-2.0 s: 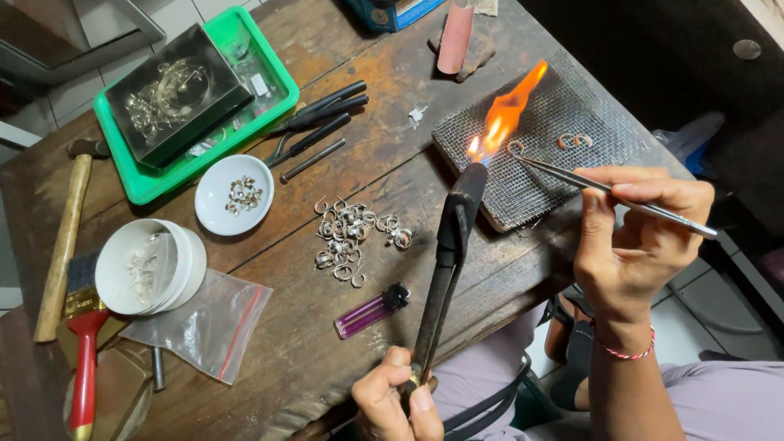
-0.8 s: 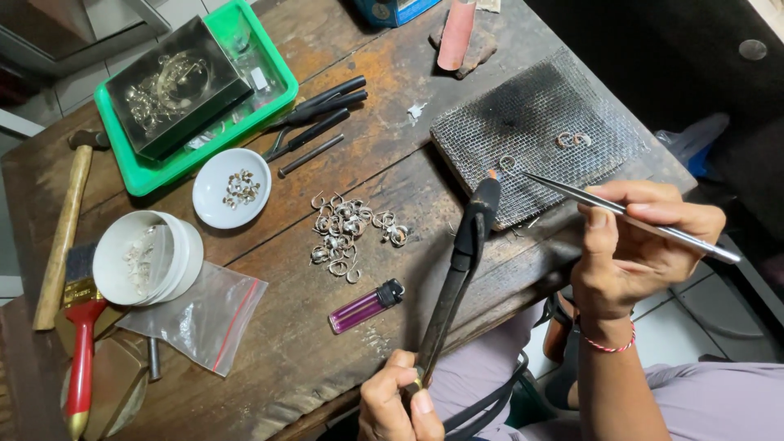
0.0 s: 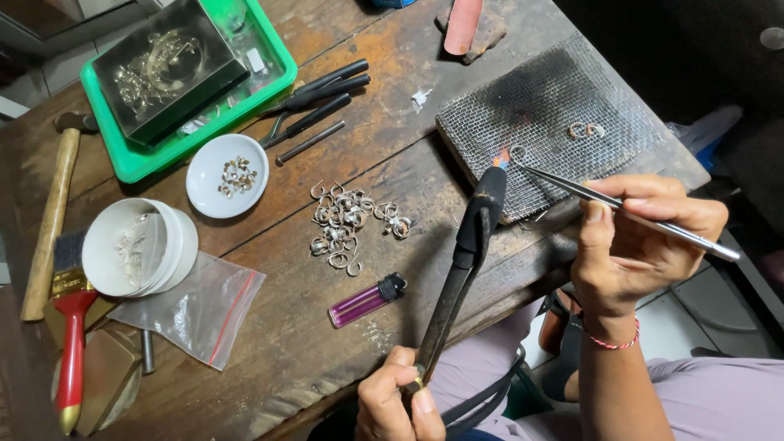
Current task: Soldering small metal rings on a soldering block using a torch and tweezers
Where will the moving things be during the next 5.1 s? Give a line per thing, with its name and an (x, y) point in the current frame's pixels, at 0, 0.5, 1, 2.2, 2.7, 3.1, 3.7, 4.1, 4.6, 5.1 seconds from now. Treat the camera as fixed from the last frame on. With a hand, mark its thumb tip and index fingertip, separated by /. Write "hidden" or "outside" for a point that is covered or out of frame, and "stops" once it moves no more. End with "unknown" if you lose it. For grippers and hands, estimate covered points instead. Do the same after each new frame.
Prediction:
black gas torch: (461, 276) (458, 274) (475, 290) (458, 285) (462, 283) stops
long metal tweezers: (627, 211) (629, 212) (652, 219) (626, 219) (623, 217) (621, 217) (626, 218) stops
left hand: (418, 393)/(410, 373) (413, 396)/(405, 377) (428, 404)/(419, 391) (424, 406)/(411, 388) (420, 408)/(412, 389) (420, 407)/(412, 387) (430, 403)/(417, 387) (435, 399)/(420, 390) stops
right hand: (603, 200)/(643, 208) (604, 200)/(645, 211) (627, 203)/(660, 219) (600, 206)/(636, 216) (602, 205)/(632, 217) (601, 205)/(633, 217) (599, 204)/(636, 216) stops

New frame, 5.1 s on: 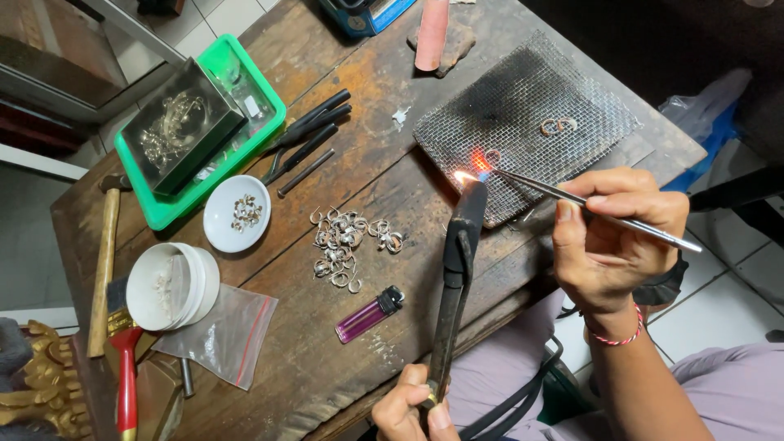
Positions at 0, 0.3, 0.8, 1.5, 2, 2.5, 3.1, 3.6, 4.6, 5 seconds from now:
left hand: (436, 407)/(422, 395) (435, 401)/(421, 390) (434, 406)/(419, 394) (417, 415)/(410, 409) (419, 410)/(415, 395) stops

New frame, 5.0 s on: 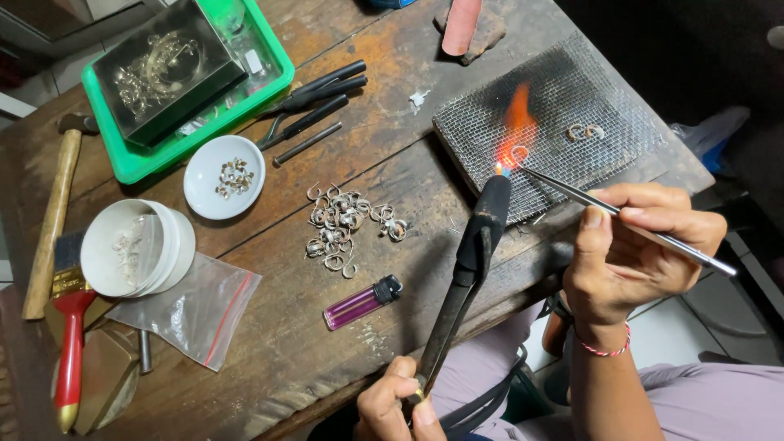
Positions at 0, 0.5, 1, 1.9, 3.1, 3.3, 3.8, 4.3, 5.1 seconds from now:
black gas torch: (462, 283) (449, 287) (407, 281) (414, 276) (418, 271) (416, 269) (420, 274) (420, 274) (406, 269)
long metal tweezers: (627, 219) (635, 221) (622, 251) (530, 286) (617, 209) (684, 209) (682, 200) (467, 269) (486, 276)
small silver ring: (519, 153) (519, 153) (519, 153) (519, 153) (517, 156) (583, 133) (592, 128) stops
left hand: (421, 403)/(410, 384) (413, 391)/(404, 400) (391, 396)/(379, 386) (371, 397)/(365, 375) (386, 392)/(373, 378) (387, 389)/(373, 376) (382, 395)/(371, 377) (383, 397)/(375, 379) (393, 394)/(376, 379)
right hand: (602, 204)/(637, 218) (611, 205)/(645, 222) (596, 234)/(633, 255) (499, 274)/(529, 280) (594, 187)/(618, 204) (659, 182)/(685, 203) (673, 189)/(684, 213) (448, 270)/(460, 263) (459, 273)/(475, 269)

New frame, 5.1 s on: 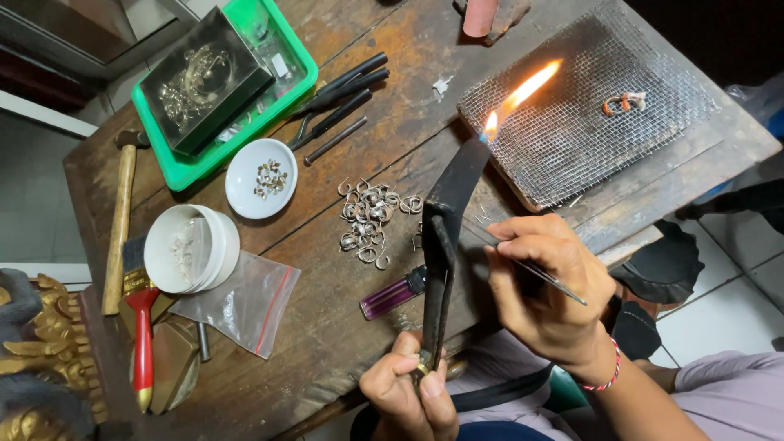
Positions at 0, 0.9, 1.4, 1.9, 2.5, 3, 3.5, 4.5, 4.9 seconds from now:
black gas torch: (439, 255) (449, 254) (443, 254) (454, 261) (450, 267) (459, 267) (463, 260) stops
long metal tweezers: (521, 258) (509, 289) (714, 155) (735, 165) (705, 175) (697, 177) (644, 212) (659, 185) (653, 173)
small silver ring: hidden hidden (563, 144) (554, 139) (554, 139) (554, 139) (554, 139) (549, 136) (537, 139)
right hand: (492, 256)/(508, 252) (480, 288)/(490, 275) (667, 147)/(736, 151) (687, 151)/(756, 162) (668, 166)/(728, 172) (660, 168)/(714, 177) (614, 198)/(656, 211) (633, 175)/(667, 184) (626, 162)/(676, 170)

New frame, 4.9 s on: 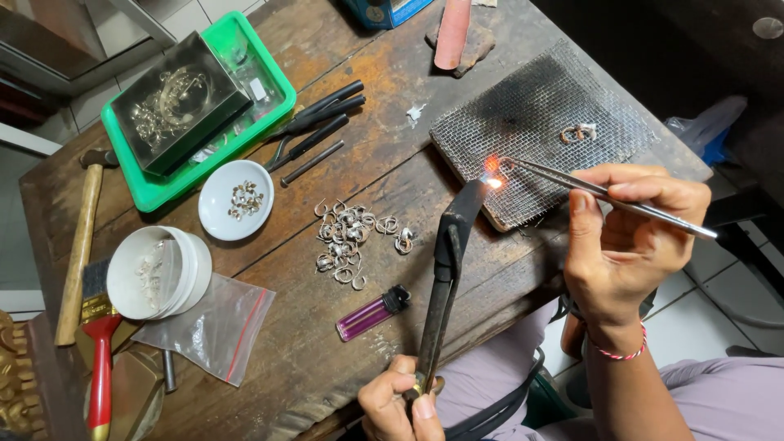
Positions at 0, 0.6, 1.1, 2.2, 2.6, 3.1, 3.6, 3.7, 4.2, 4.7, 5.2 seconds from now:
black gas torch: (443, 282) (435, 283) (451, 290) (450, 287) (430, 289) (451, 289) (461, 287) (454, 283) stops
long metal tweezers: (609, 197) (605, 233) (598, 230) stops
left hand: (421, 397)/(407, 380) (415, 398)/(403, 382) (422, 402)/(414, 388) (424, 401)/(415, 387) (416, 409)/(399, 399) (425, 404)/(415, 392) (429, 401)/(422, 387) stops
right hand: (585, 187)/(628, 195) (576, 220)/(618, 232) (570, 216)/(609, 231) (571, 216)/(611, 231) stops

